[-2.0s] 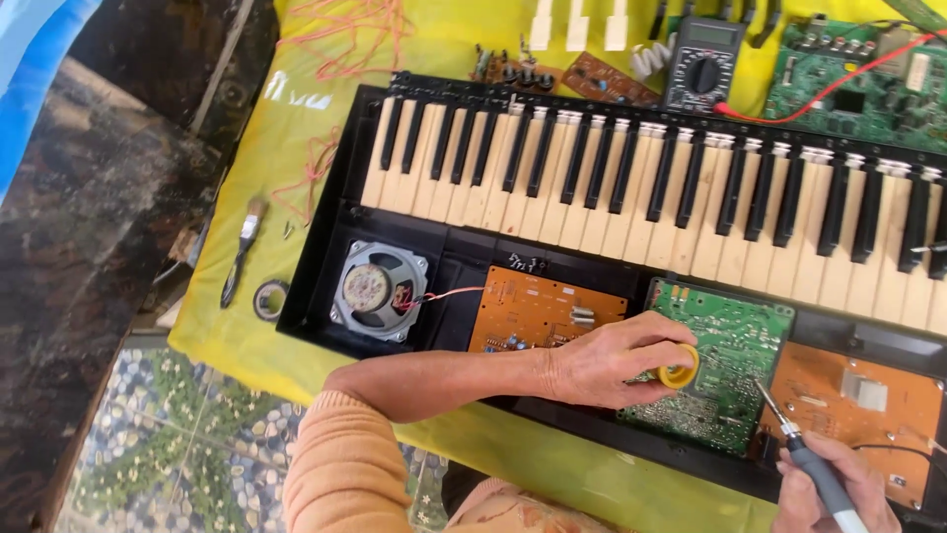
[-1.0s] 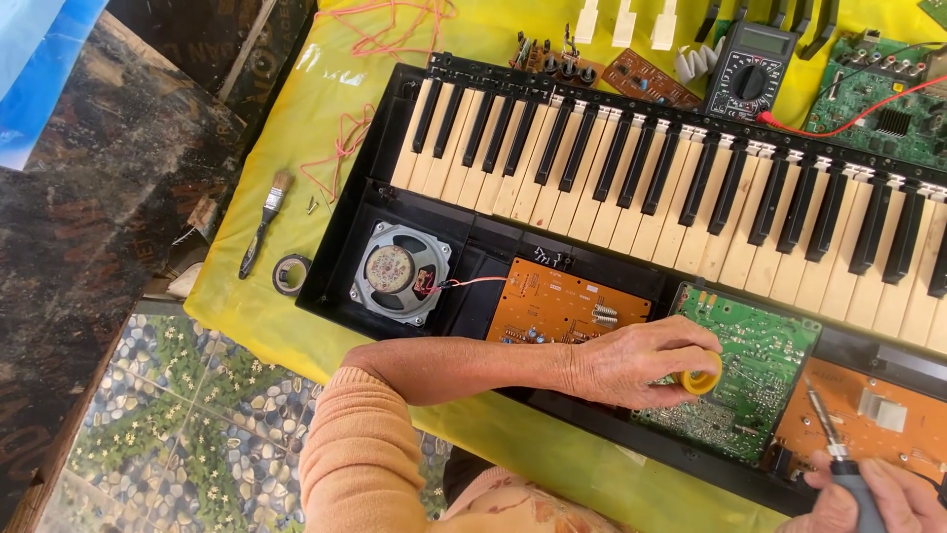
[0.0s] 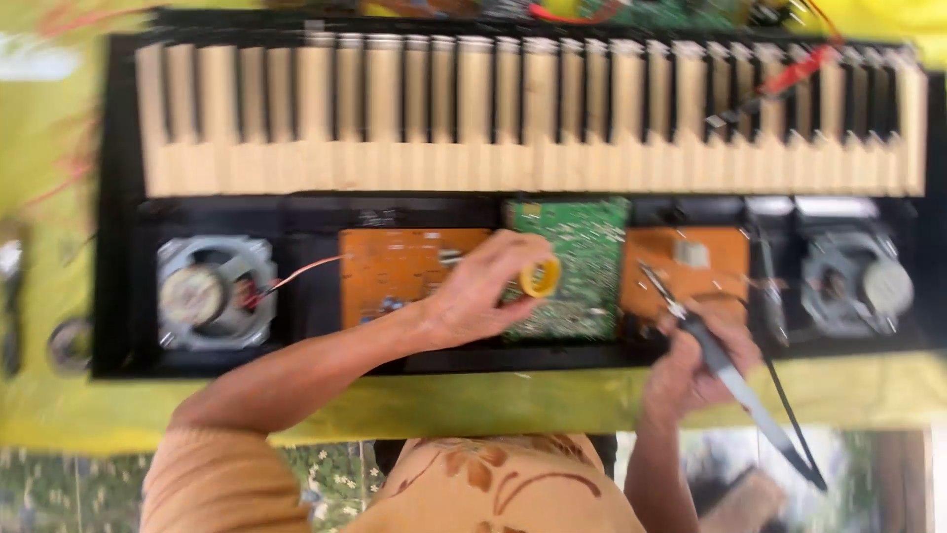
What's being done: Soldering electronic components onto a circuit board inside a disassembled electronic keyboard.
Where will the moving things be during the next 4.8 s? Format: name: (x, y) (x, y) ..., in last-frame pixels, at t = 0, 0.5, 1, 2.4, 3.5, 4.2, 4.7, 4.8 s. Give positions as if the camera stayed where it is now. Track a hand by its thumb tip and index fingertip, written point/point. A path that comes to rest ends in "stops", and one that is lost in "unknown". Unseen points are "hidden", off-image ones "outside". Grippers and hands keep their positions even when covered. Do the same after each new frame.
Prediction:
yellow solder wire spool: (540, 275) (551, 266) (592, 267) (586, 273) (587, 276) (584, 271) (573, 266) (572, 263)
grey and white soldering iron: (728, 373) (725, 352) stops
left hand: (544, 297)/(553, 257) (557, 284)/(562, 244) (594, 284)/(609, 246) (590, 291)/(596, 259) (590, 293)/(594, 275) (592, 295)/(588, 268) (581, 293)/(573, 264) (580, 290)/(570, 260)
right hand: (681, 326)/(712, 319) (677, 313)/(693, 309) stops

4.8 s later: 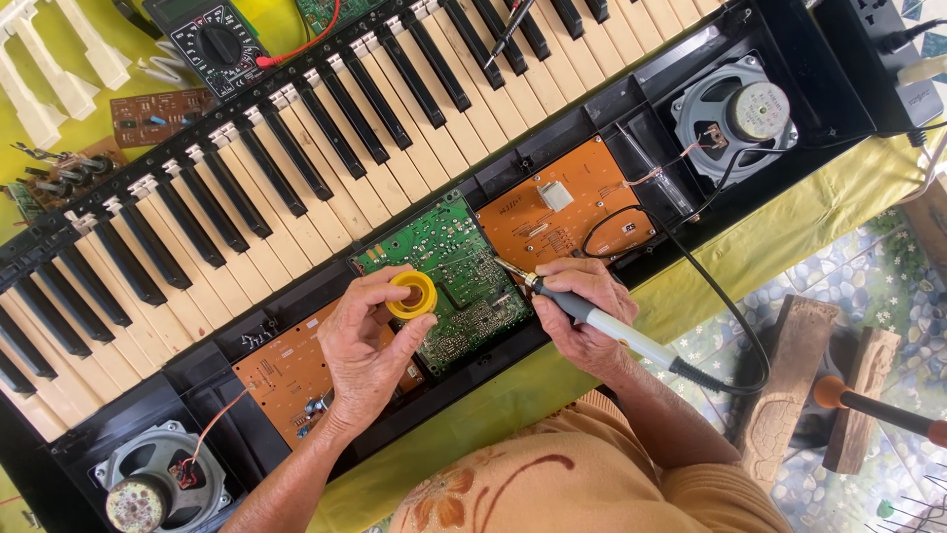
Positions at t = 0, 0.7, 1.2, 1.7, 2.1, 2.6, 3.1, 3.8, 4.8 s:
yellow solder wire spool: (411, 295) (418, 298) (422, 301) stops
grey and white soldering iron: (590, 314) (571, 335) (582, 338) stops
left hand: (433, 316)/(408, 294) (441, 316)/(415, 295) (445, 318)/(419, 297) (448, 315)/(422, 299) (448, 315)/(424, 301) (447, 318)/(424, 304) stops
right hand: (535, 293)/(548, 283) (525, 316)/(528, 304) (540, 307)/(539, 305) stops

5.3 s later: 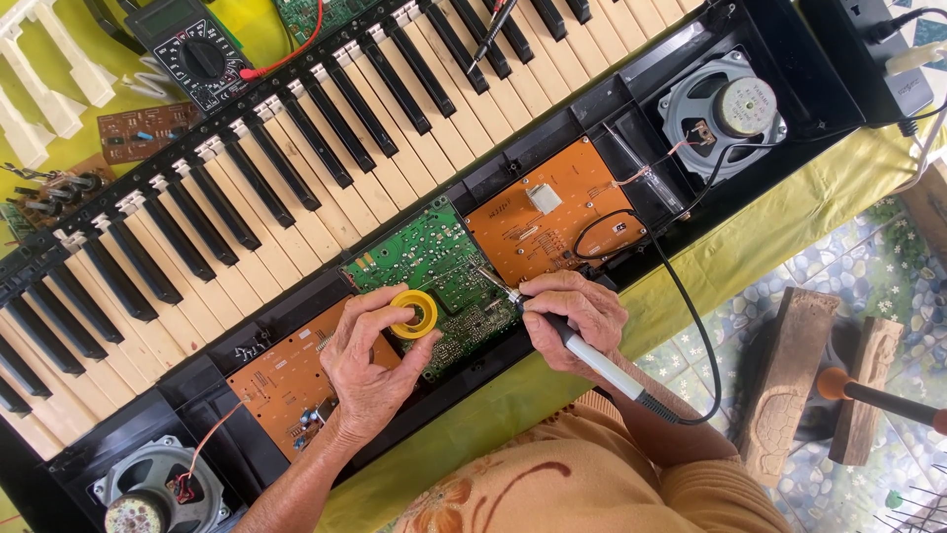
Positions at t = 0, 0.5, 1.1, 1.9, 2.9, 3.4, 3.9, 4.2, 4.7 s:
yellow solder wire spool: (411, 314) (410, 313) (410, 312) (409, 317) (405, 315) (413, 326) (424, 333) stops
grey and white soldering iron: (571, 341) (570, 339) (569, 340) (572, 341) (564, 341) (595, 347) (595, 345) (588, 343) (585, 344)
left hand: (435, 325)/(410, 315) (434, 324)/(409, 313) (434, 325)/(409, 314) (431, 328)/(407, 318) (428, 327)/(403, 316) (435, 339)/(412, 327) (445, 344)/(425, 332) stops
right hand: (528, 313)/(527, 313) (524, 312)/(524, 312) (525, 311)/(527, 311) (526, 314)/(528, 311) (515, 314)/(518, 312) (555, 314)/(547, 311) (558, 306)/(547, 312) (551, 301)/(546, 310) (546, 306)/(543, 312)

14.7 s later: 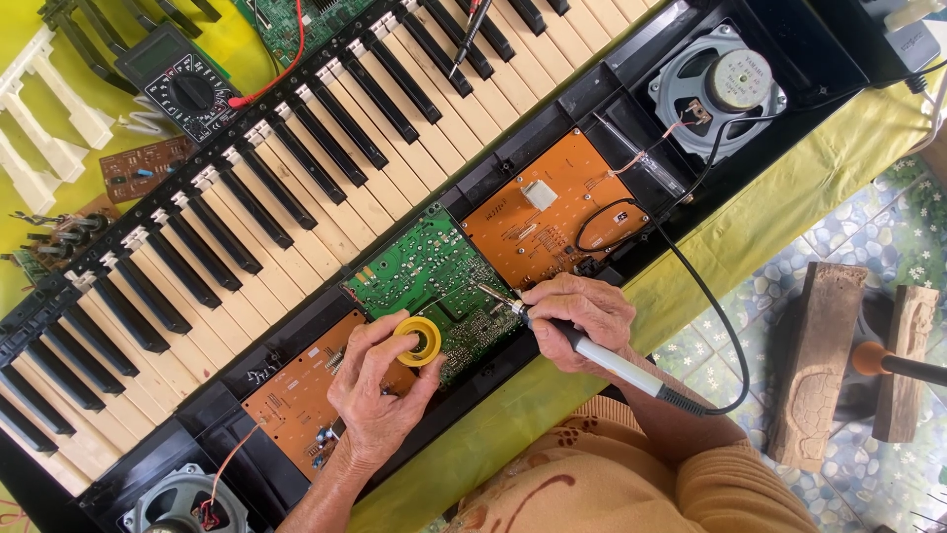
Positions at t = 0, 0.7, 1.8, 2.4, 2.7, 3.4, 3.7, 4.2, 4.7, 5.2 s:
right hand: (531, 312)/(532, 310) (528, 314)/(529, 310) (513, 328)/(519, 315) (524, 323)/(525, 313) (522, 324)/(524, 314) (523, 326)/(523, 317) (526, 327)/(524, 317) (535, 316)/(528, 317) (528, 326)/(525, 318) (527, 330)/(524, 320)

